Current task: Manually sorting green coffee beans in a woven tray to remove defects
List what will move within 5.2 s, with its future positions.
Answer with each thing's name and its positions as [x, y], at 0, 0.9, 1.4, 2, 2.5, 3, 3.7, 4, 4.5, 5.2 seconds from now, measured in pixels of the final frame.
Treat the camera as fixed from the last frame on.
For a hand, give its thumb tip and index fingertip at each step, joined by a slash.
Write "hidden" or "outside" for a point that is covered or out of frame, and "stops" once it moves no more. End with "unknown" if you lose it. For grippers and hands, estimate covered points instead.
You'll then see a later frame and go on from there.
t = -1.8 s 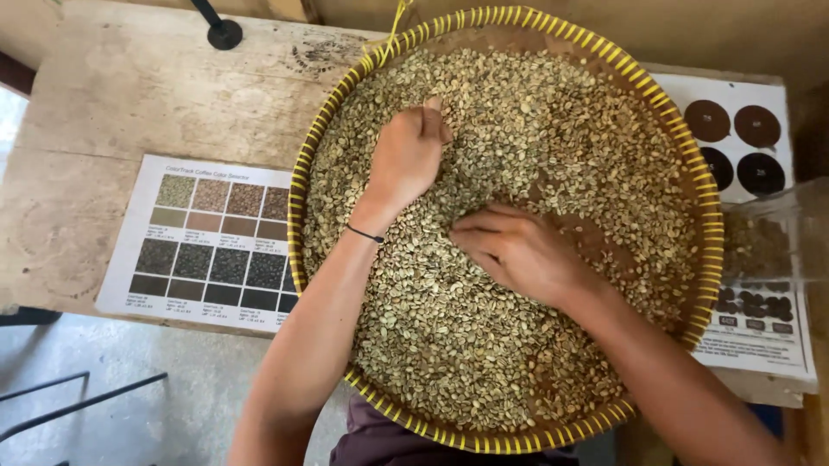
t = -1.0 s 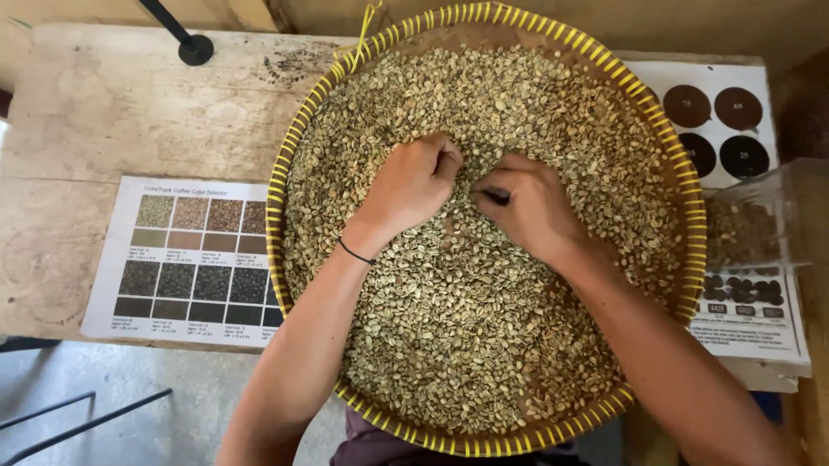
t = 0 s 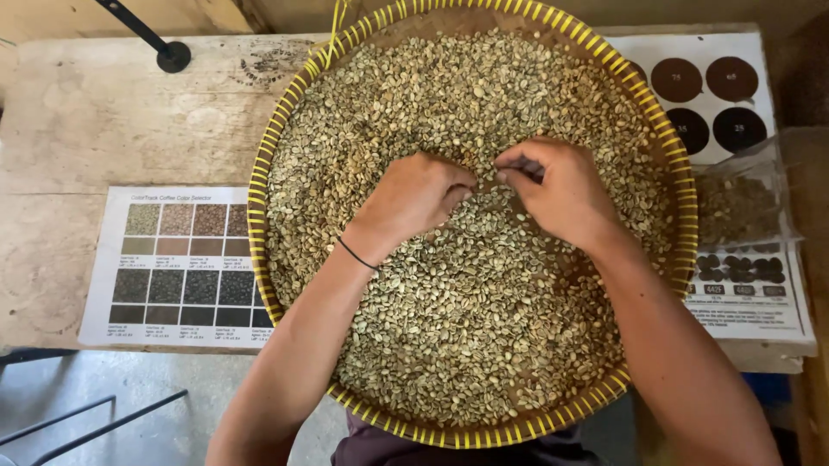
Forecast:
left hand: [463, 193]/[472, 194] [457, 187]/[456, 182] [461, 156]/[477, 172] [392, 114]/[403, 145] [421, 127]/[414, 153] [424, 172]/[432, 169] [411, 151]/[421, 149] [435, 169]/[436, 165] [432, 171]/[433, 173] [414, 150]/[417, 146]
right hand: [510, 180]/[497, 172] [480, 210]/[473, 203] [480, 181]/[464, 173] [456, 185]/[479, 124] [465, 261]/[452, 253] [503, 198]/[498, 200] [459, 181]/[460, 174] [458, 187]/[472, 178] [505, 144]/[497, 135] [456, 145]/[444, 131]

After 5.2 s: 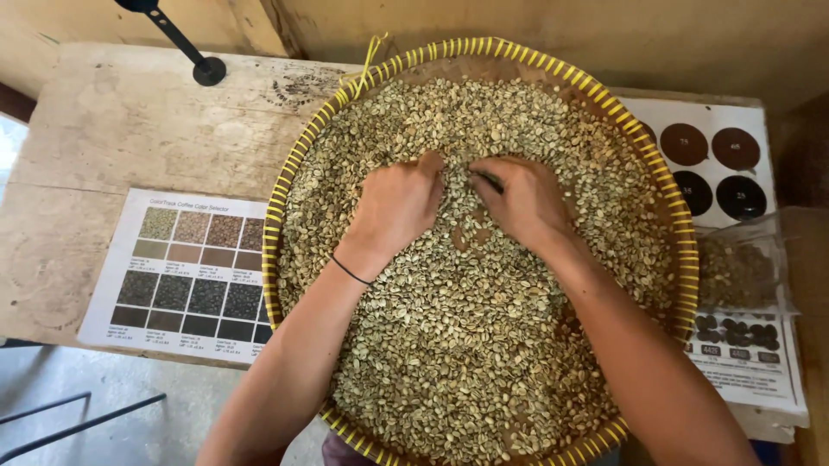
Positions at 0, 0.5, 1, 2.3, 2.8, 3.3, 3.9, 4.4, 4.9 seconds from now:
handful of defective coffee beans: hidden hidden hidden hidden hidden [462, 226] [437, 198] [416, 173] hidden
left hand: [435, 188]/[438, 183] [439, 185]/[444, 180] [453, 201]/[452, 199] [429, 134]/[449, 148] [456, 187]/[460, 203] [478, 239]/[481, 229] [476, 239]/[473, 238] [425, 155]/[432, 152] [424, 175]/[445, 189]
right hand: [477, 188]/[466, 173] [531, 157]/[522, 167] [504, 193]/[496, 183] [526, 180]/[511, 181] [496, 215]/[486, 212] [510, 208]/[508, 206] [546, 201]/[543, 199] [525, 225]/[522, 220] [503, 230]/[508, 225]

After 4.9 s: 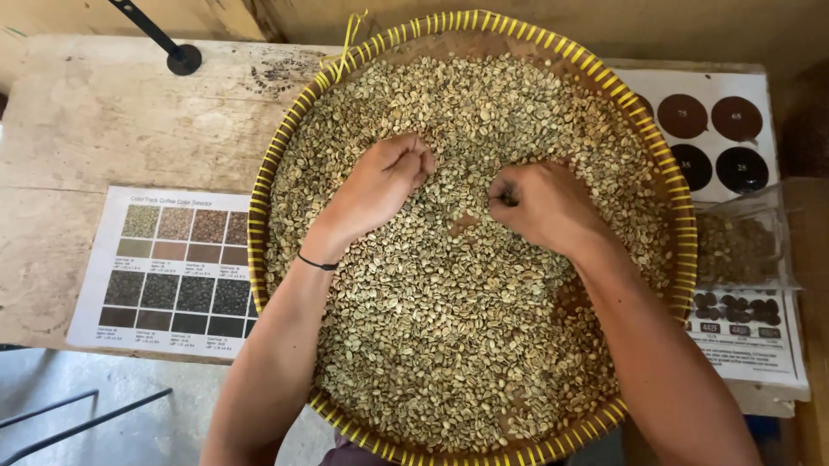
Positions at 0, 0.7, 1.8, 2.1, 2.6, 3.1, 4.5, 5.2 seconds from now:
left hand: [410, 159]/[433, 172] [437, 222]/[431, 217] [421, 187]/[426, 193] [415, 206]/[420, 200] [414, 211]/[416, 210] [410, 207]/[413, 204] [411, 161]/[408, 168] [443, 195]/[446, 194]
right hand: [495, 212]/[500, 207] [493, 210]/[492, 206] [463, 192]/[455, 196] [479, 183]/[467, 195] [464, 222]/[452, 221] [472, 209]/[461, 202] [441, 205]/[435, 195] [493, 192]/[484, 184]

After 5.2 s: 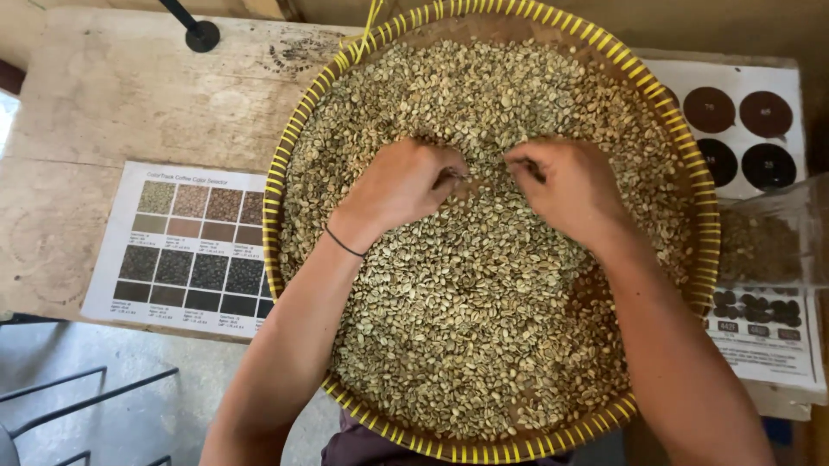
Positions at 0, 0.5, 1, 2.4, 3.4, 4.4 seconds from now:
handful of defective coffee beans: hidden hidden hidden hidden [410, 173] [448, 209]
left hand: [463, 181]/[466, 181] [443, 195]/[452, 190] [451, 202]/[453, 196] [432, 134]/[445, 139] [419, 190]/[429, 186] [463, 231]/[463, 222]
right hand: [514, 180]/[505, 171] [479, 196]/[467, 194] [503, 182]/[484, 174] [489, 188]/[486, 178] [515, 191]/[509, 185] [497, 221]/[487, 213]

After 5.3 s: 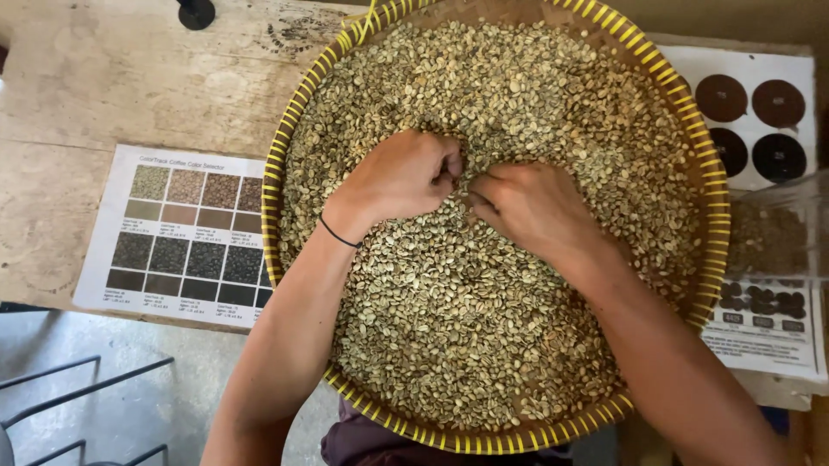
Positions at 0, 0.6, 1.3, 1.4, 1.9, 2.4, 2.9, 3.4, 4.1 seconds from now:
left hand: [443, 186]/[450, 188] [472, 194]/[479, 186] [449, 119]/[461, 133] [441, 109]/[456, 127] [455, 121]/[467, 131] [525, 130]/[531, 140] [615, 234]/[623, 149] [499, 156]/[470, 91] [500, 172]/[475, 110]
right hand: [476, 204]/[481, 200] [517, 184]/[512, 181] [503, 181]/[492, 176] [515, 174]/[501, 167] [505, 177]/[497, 173] [527, 137]/[519, 152] [552, 118]/[550, 146] [618, 92]/[632, 144] outside

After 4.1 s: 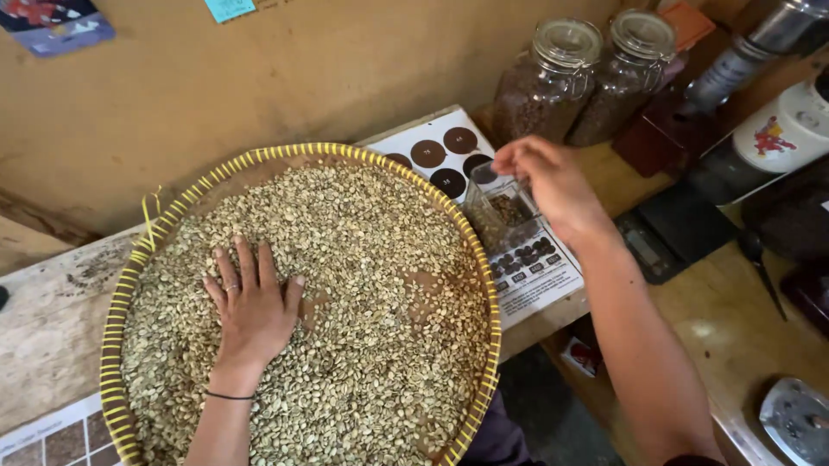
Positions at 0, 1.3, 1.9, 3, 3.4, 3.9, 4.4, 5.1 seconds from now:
green coffee beans: [301, 324] [298, 334] [318, 328] [321, 325] [314, 322] stops
left hand: [305, 279]/[265, 248] [345, 328]/[360, 294] [234, 308]/[243, 305] [235, 311]/[239, 305] [223, 300]/[225, 295] [229, 296]/[224, 295] [231, 309]/[232, 307] [242, 312]/[246, 307]
right hand: [522, 157]/[498, 160] [302, 261]/[286, 242] [325, 288]/[321, 282] [284, 281]/[278, 276] [277, 280]/[263, 276] [281, 278]/[275, 275] [271, 310]/[272, 309] [271, 273]/[257, 273]

